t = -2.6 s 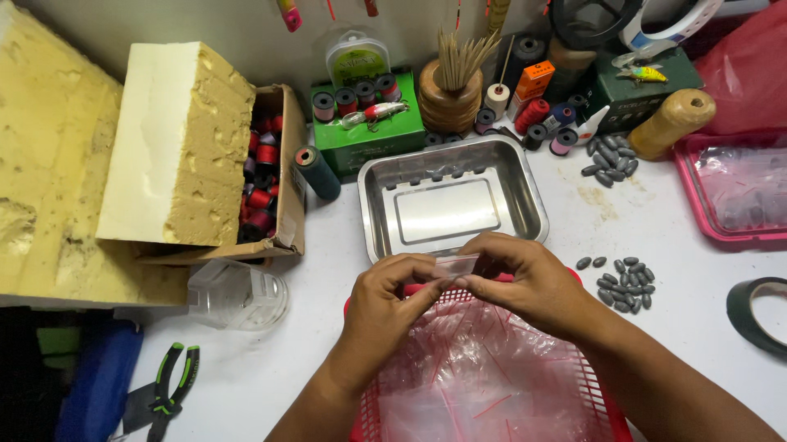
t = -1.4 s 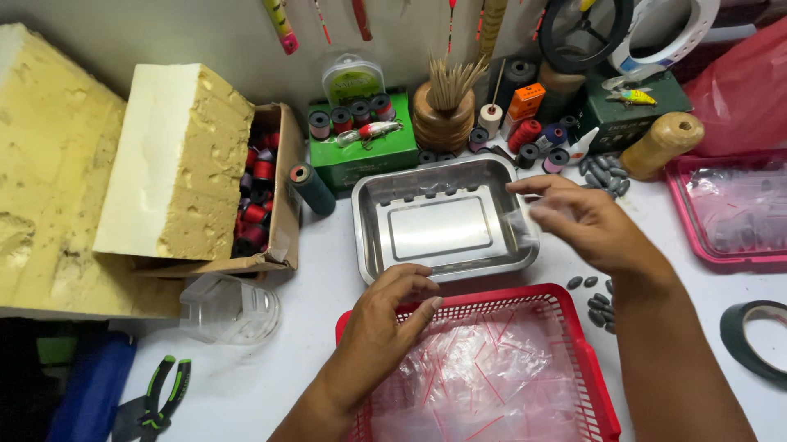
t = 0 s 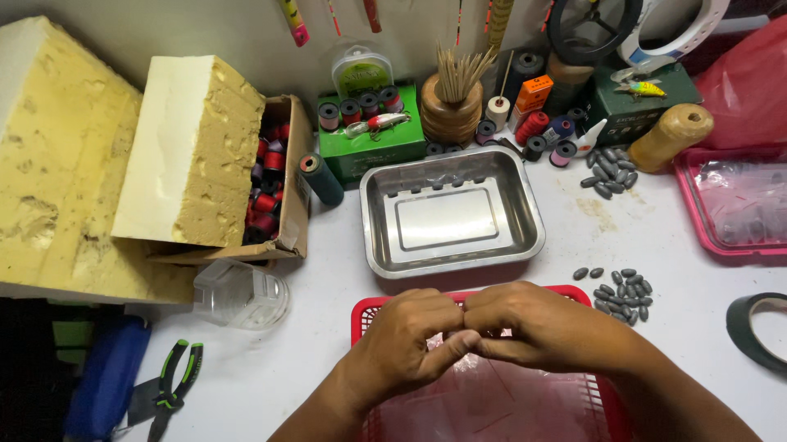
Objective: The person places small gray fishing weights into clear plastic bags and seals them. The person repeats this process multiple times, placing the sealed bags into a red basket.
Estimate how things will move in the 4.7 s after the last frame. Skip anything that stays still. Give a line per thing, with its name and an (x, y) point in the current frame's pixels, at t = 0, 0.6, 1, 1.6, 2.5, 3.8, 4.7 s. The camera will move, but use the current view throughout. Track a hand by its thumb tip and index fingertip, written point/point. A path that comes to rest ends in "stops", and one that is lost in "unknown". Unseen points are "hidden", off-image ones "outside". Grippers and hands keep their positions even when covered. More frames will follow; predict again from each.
small clear zip bag with gray weights: (469, 331) (475, 373) (476, 356) (475, 361) (441, 282) (470, 375) (465, 373)
left hand: (477, 336)/(450, 345) (473, 354)/(470, 380) (479, 362)/(468, 371) (458, 348)/(471, 366) (437, 287)/(449, 276) (466, 364)/(468, 383) (458, 348)/(448, 370)
right hand: (457, 349)/(480, 355) (476, 371)/(473, 391) (470, 351)/(471, 374) (482, 350)/(480, 377) (451, 308)/(466, 310) (472, 374)/(480, 391) (482, 359)/(474, 387)

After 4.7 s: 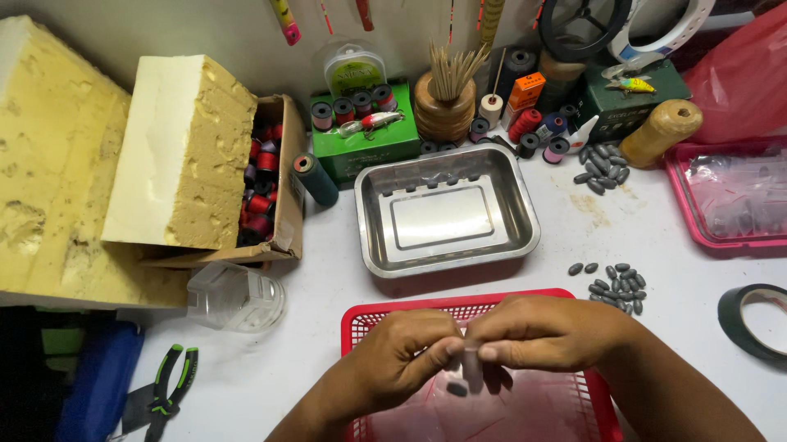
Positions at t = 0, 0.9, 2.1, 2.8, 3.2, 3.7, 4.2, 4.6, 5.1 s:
small clear zip bag with gray weights: (465, 371) (465, 368) (459, 310) (456, 310) (590, 231) (620, 221) (652, 210) (648, 198) hidden
red plastic basket of empty bags: (473, 389) (473, 389) (473, 389) (473, 389) (473, 389) (473, 389) (475, 377) (477, 370) (476, 371)
left hand: (458, 346)/(448, 368) (468, 352)/(470, 376) (461, 315)/(465, 306) (463, 314)/(460, 294) (439, 287)/(432, 258) (438, 297)/(422, 268) (427, 300)/(432, 299) (423, 296)/(429, 296) (425, 294)/(429, 296)
right hand: (482, 357)/(474, 384) (474, 361)/(472, 384) (469, 306)/(478, 333) (456, 321)/(465, 320) (571, 230)/(549, 249) (532, 211)/(534, 226) (614, 205)/(614, 234) (620, 194)/(612, 222) (534, 210)/(540, 223)

